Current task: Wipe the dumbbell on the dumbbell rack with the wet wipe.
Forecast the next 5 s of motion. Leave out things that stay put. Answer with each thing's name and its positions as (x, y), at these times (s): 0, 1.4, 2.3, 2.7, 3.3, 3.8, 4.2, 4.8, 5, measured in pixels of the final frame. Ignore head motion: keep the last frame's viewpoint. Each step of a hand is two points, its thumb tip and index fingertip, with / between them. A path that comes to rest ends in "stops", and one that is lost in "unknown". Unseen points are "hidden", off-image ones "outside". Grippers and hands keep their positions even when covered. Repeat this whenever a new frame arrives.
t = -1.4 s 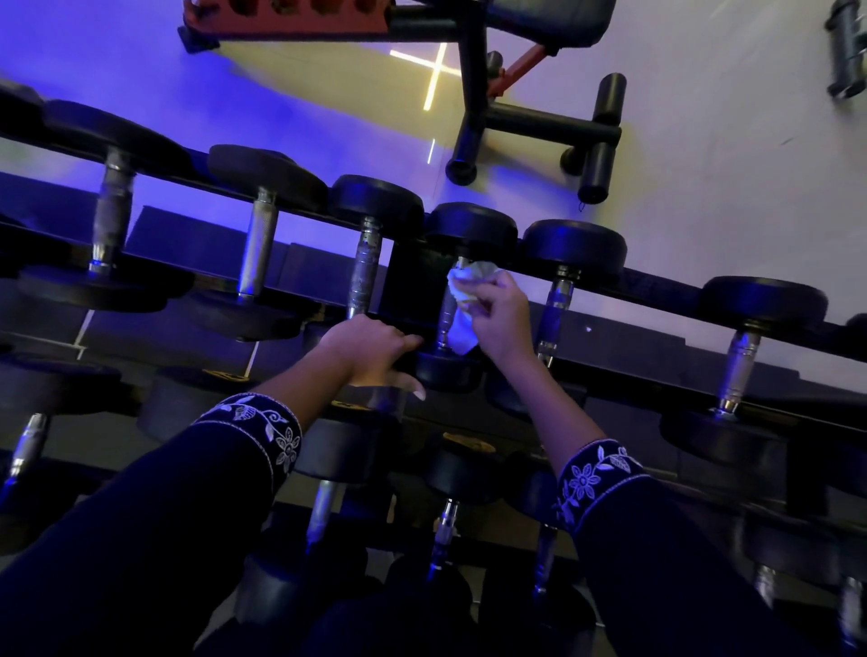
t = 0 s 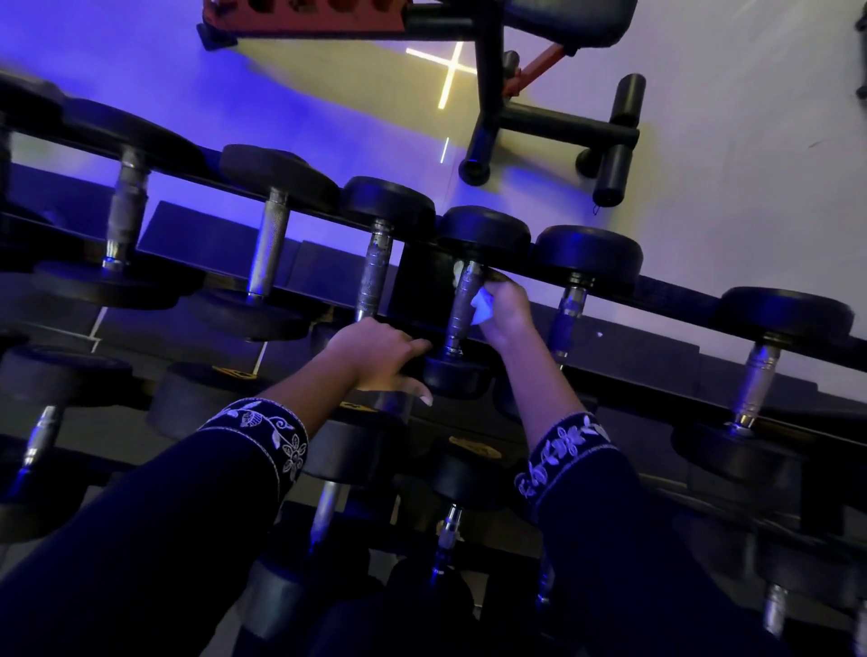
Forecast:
white wet wipe: (478, 301) (481, 324) (458, 328) (461, 331) (485, 321) (483, 301) (459, 321) (493, 296) (489, 328)
left hand: (431, 399)/(432, 330) (447, 365)/(443, 361) (430, 398)/(433, 342) (437, 398)/(429, 338) (444, 399)/(422, 337) stops
right hand: (474, 295)/(467, 282) (475, 318)/(498, 309) (465, 336)/(461, 337) (468, 340)/(463, 335) (487, 304)/(481, 293) (488, 301)/(466, 290) (457, 329)/(458, 316) (504, 292)/(498, 275) (485, 318)/(484, 305)

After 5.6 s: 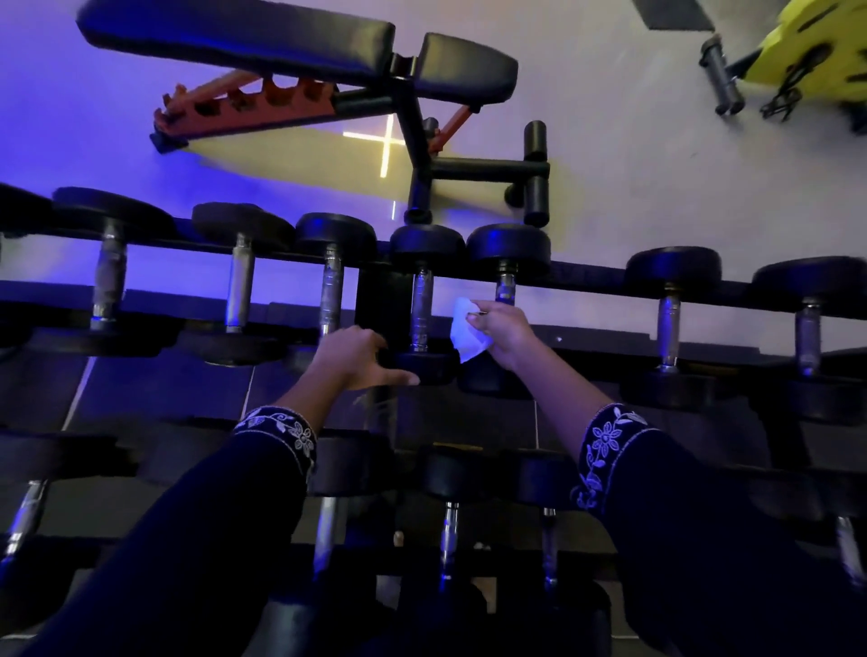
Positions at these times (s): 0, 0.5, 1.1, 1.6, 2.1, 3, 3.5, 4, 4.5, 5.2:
white wet wipe: (467, 331) (523, 332) (530, 315) (529, 322) (528, 320) (542, 304) (536, 315) (535, 340) (520, 299) (543, 323)
black dumbbell with chrome handle: (503, 306) (503, 306) (530, 311) stops
left hand: (419, 381)/(390, 346) (517, 403)/(499, 352) (564, 403)/(553, 361) (537, 400)/(545, 353) (531, 403)/(544, 357) (527, 408)/(545, 359) (527, 404)/(546, 357) stops
right hand: (469, 324)/(466, 310) (524, 328)/(520, 313) (546, 328)/(529, 318) (546, 334)/(529, 327) (542, 328)/(531, 320) (541, 303)/(541, 288) (540, 321)/(519, 321) (551, 347)/(526, 341) (528, 292)/(523, 287) (554, 319)/(547, 311)

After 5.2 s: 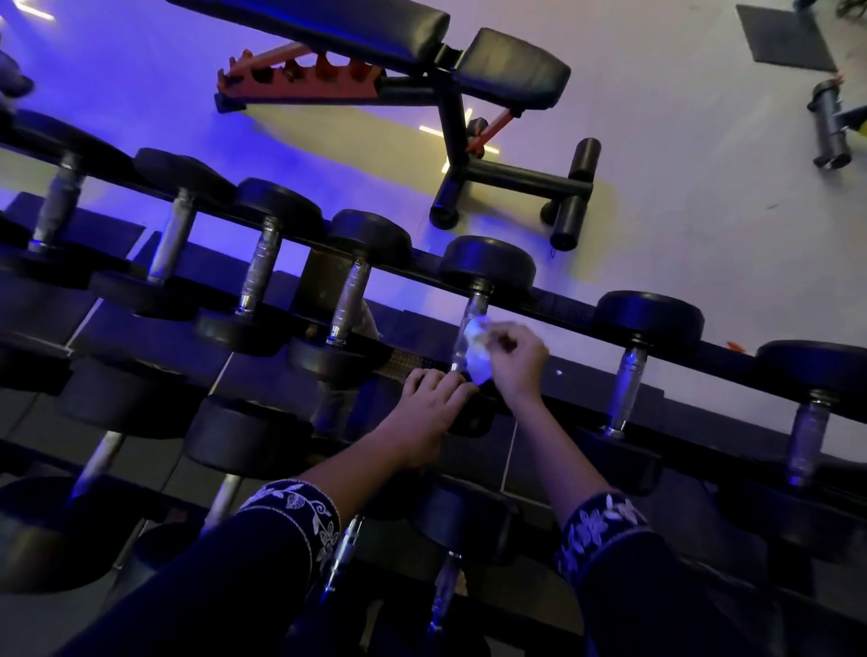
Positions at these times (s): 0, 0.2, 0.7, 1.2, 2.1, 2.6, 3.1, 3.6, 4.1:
white wet wipe: (477, 347) (487, 336) (467, 350) (504, 356) (513, 337) (511, 334) (530, 336) (526, 348) (510, 362)
black dumbbell with chrome handle: (470, 331) (468, 330) (470, 330) (480, 335) (506, 344) stops
left hand: (435, 434)/(473, 383) (433, 437)/(473, 387) (428, 439)/(468, 390) (475, 439)/(486, 420) (445, 434)/(470, 389) (457, 434)/(470, 387) (544, 428)/(487, 393) (541, 428)/(491, 399) (543, 428)/(496, 401)
right hand: (491, 345)/(484, 334) (487, 331)/(489, 323) (474, 353)/(452, 345) (498, 350)/(498, 342) (518, 330)/(518, 326) (520, 323)/(522, 326) (529, 322)/(525, 321) (521, 341)/(508, 332) (513, 346)/(515, 356)

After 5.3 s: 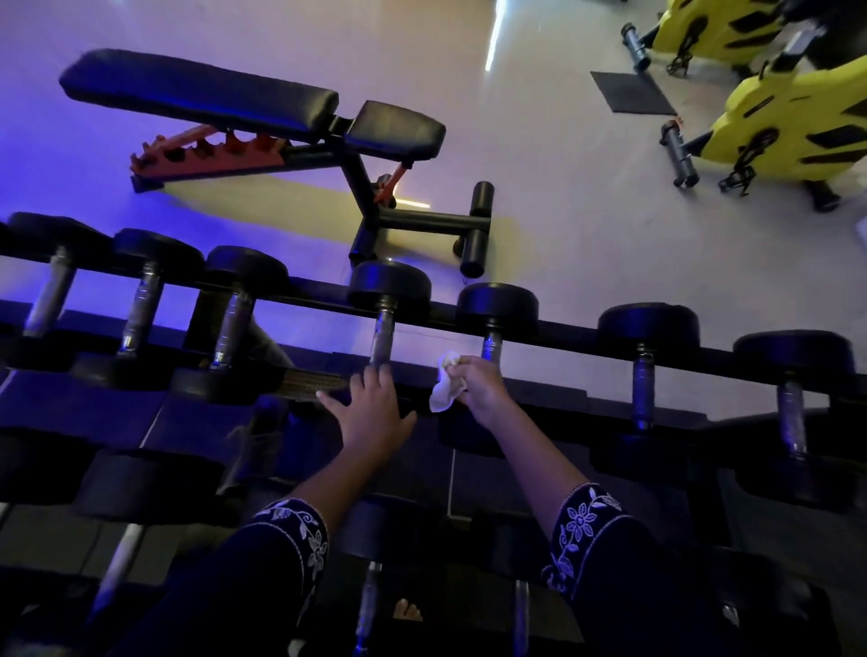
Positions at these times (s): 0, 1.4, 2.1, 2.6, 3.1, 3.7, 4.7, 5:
white wet wipe: (446, 383) (485, 375) (493, 357) (493, 361) (490, 357) (485, 380) stops
left hand: (419, 412)/(385, 370) (520, 445)/(485, 393) (520, 448)/(488, 404) (519, 447)/(489, 401) (517, 453)/(495, 395) (485, 459)/(489, 426) (481, 442)/(485, 419) (479, 440)/(483, 419)
right hand: (450, 378)/(445, 369) (495, 381)/(487, 378) (498, 349)/(499, 355) (497, 349)/(497, 353) (493, 347)/(500, 354) (489, 378)/(493, 382) (492, 366)/(494, 372) (488, 368)/(494, 373)

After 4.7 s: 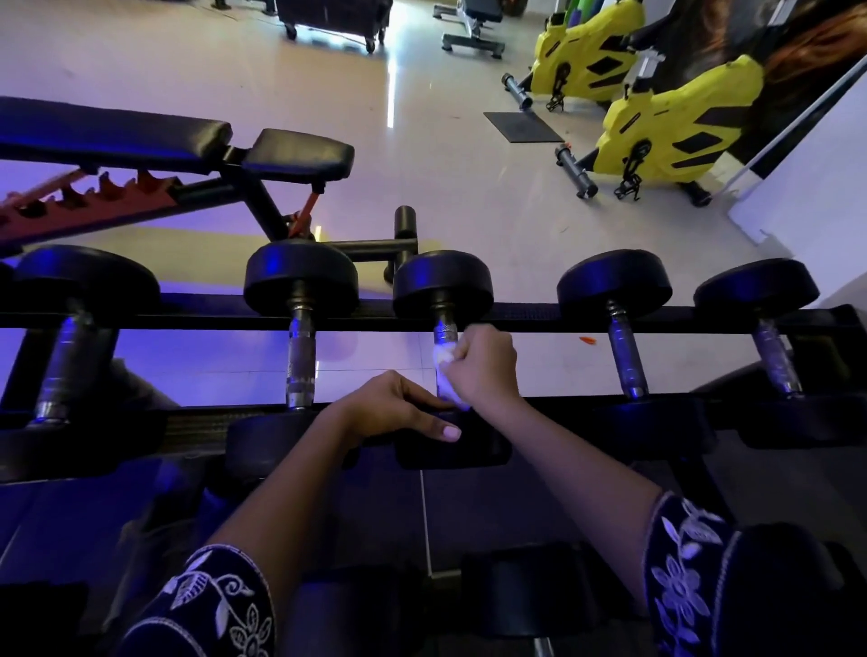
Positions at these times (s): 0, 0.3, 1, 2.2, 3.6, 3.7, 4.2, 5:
white wet wipe: (447, 371) (448, 371) (466, 344) (442, 329) (469, 372) (465, 353) (487, 373) (492, 375)
black dumbbell with chrome handle: (447, 358) (447, 358) (447, 358) (447, 358) (447, 358) (450, 359) (482, 358) (488, 356)
left hand: (459, 444)/(457, 417) (455, 444)/(455, 419) (453, 440)/(455, 417) (457, 441)/(456, 418) (460, 439)/(459, 416) (470, 437)/(460, 414) (510, 451)/(498, 411) (536, 444)/(510, 414)
right hand: (452, 350)/(457, 357) (448, 354)/(457, 359) (468, 336)/(453, 326) (437, 316)/(454, 323) (465, 357)/(434, 361) (464, 352)/(448, 356) (475, 373)/(507, 383) (479, 376)/(520, 373)

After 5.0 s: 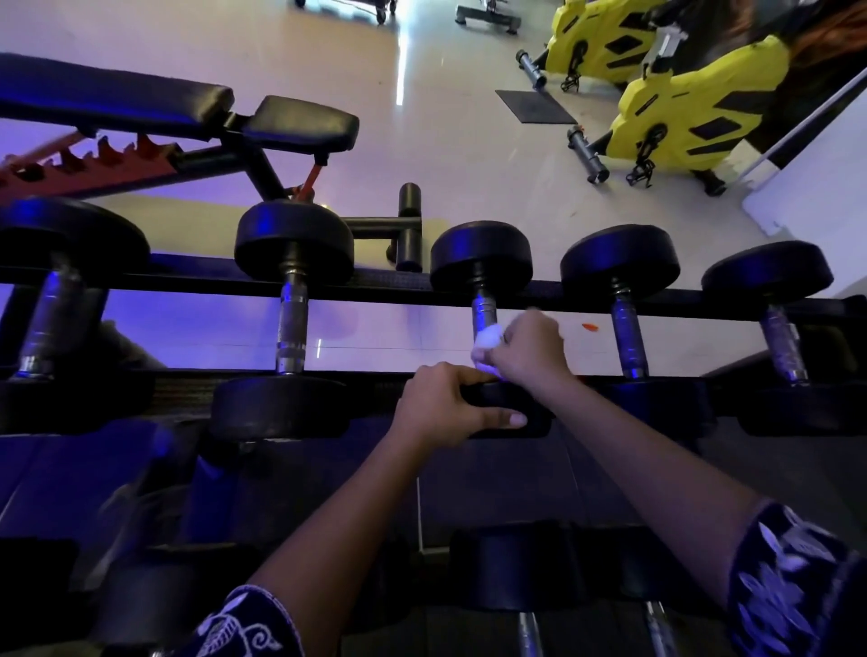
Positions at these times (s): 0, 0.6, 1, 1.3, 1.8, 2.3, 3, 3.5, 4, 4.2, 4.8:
white wet wipe: (488, 348) (485, 324) (493, 345) (504, 340) (495, 339) (476, 308) (507, 351) (657, 336) (637, 353) (628, 312) (633, 358)
left hand: (529, 417)/(504, 388) (531, 417)/(501, 391) (528, 417)/(506, 389) (530, 418)/(507, 389) (532, 418)/(509, 388) (534, 418)/(502, 397) (535, 418)/(509, 388) (673, 394)/(629, 386) (660, 384)/(615, 383) (657, 382)/(610, 390) (658, 381)/(623, 385)
right hand: (475, 350)/(517, 347) (469, 318)/(500, 315) (481, 338)/(503, 343) (489, 324)/(472, 335) (487, 325)/(501, 337) (475, 301)/(490, 309) (507, 346)/(511, 348) (664, 318)/(662, 319) (639, 349)/(642, 347) (632, 306)/(639, 307) (640, 353)/(646, 359)

